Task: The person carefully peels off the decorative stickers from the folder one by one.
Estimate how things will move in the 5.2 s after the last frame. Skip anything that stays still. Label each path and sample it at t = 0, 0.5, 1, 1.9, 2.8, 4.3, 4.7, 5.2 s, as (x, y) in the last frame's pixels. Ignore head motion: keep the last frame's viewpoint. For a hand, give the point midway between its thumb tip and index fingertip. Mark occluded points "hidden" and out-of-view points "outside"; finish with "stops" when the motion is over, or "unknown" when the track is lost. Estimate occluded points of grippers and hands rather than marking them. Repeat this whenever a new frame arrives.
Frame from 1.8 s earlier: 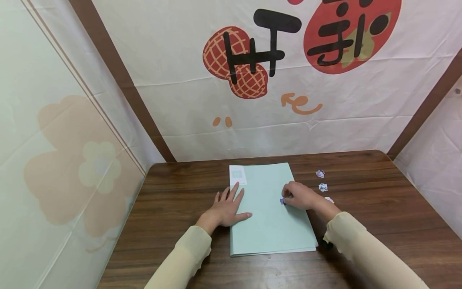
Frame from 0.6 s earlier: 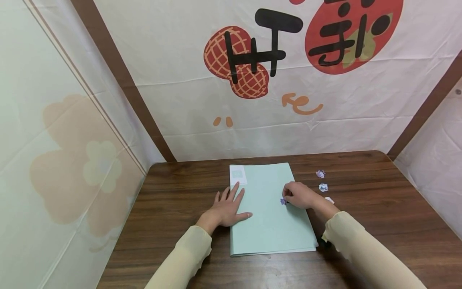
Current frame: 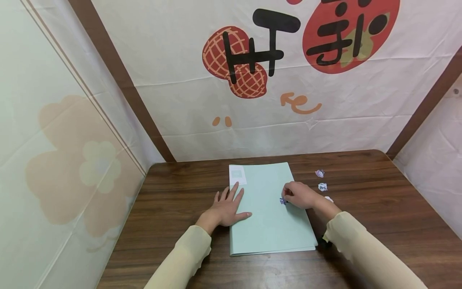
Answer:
purple cartoon sticker: (283, 201) (283, 201) (283, 201) (284, 198) (302, 195) (338, 187) (341, 195) (337, 191)
right hand: (274, 196) (274, 196) (275, 196) (276, 192) (294, 192) (330, 184) (332, 191) (327, 181)

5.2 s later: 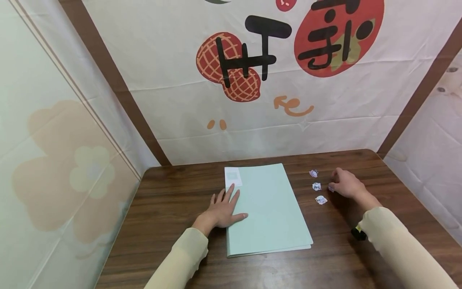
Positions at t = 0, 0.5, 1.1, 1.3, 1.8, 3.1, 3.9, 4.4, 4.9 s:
mint green folder: (263, 210) (263, 210) (263, 210) (263, 210) (263, 210) (267, 216) (269, 210) (270, 217) (273, 220)
right hand: (320, 179) (297, 178) (272, 198) (269, 204) (270, 207) (271, 211) (265, 202) (244, 210) (236, 203)

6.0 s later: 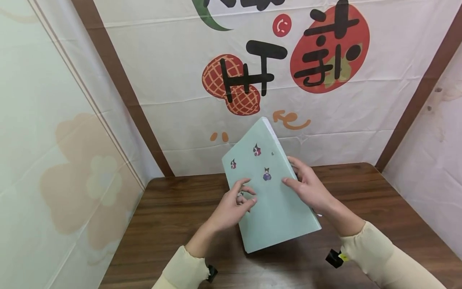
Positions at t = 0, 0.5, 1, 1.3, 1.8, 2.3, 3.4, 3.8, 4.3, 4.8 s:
mint green folder: (269, 187) (265, 177) (266, 183) (262, 192) (263, 209) (266, 216) stops
left hand: (244, 187) (222, 188) (224, 194) (223, 198) (223, 216) (226, 224) (227, 213) (232, 211) (233, 207) unknown
right hand: (271, 166) (279, 162) (281, 168) (278, 177) (278, 194) (280, 204) stops

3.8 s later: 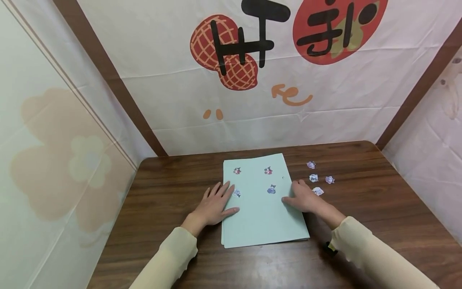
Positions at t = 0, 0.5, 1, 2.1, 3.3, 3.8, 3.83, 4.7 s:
right hand: (278, 192) (278, 192) (279, 190) (260, 168) stops

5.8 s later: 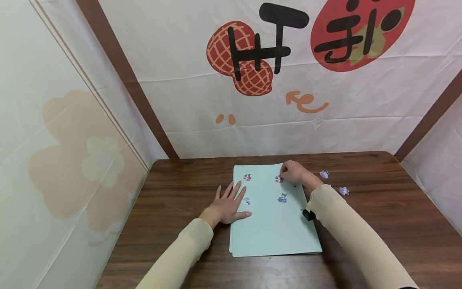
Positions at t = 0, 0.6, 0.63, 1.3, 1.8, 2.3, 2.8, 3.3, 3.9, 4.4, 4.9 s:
pink and black cartoon sticker: (279, 179) (279, 179) (279, 179) (279, 178) (279, 178) (280, 178) (281, 178) (281, 178) (294, 176) (309, 186) (327, 207)
right hand: (271, 174) (271, 174) (271, 174) (272, 173) (272, 172) (272, 172) (272, 171) (272, 171) (287, 172) (300, 182) (317, 203)

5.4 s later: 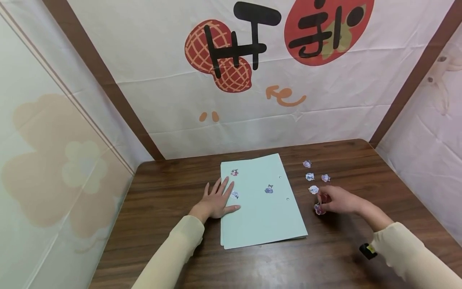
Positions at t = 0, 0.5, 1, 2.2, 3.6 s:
right hand: (309, 204) (308, 205) (305, 200) (270, 183) (260, 186)

